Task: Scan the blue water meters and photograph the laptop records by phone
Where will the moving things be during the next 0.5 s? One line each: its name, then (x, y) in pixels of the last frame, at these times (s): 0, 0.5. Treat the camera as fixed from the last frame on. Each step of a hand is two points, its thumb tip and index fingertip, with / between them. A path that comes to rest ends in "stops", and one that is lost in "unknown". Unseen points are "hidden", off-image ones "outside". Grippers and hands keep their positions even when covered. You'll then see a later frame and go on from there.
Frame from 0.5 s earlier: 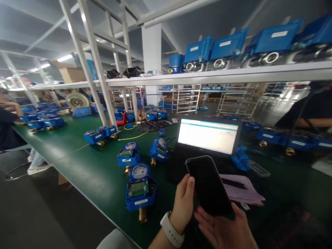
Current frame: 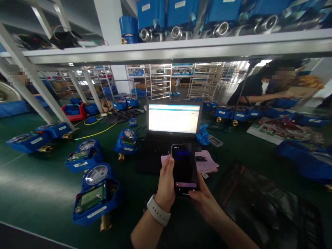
right hand: (189, 190)/(186, 166) (186, 183)/(183, 171)

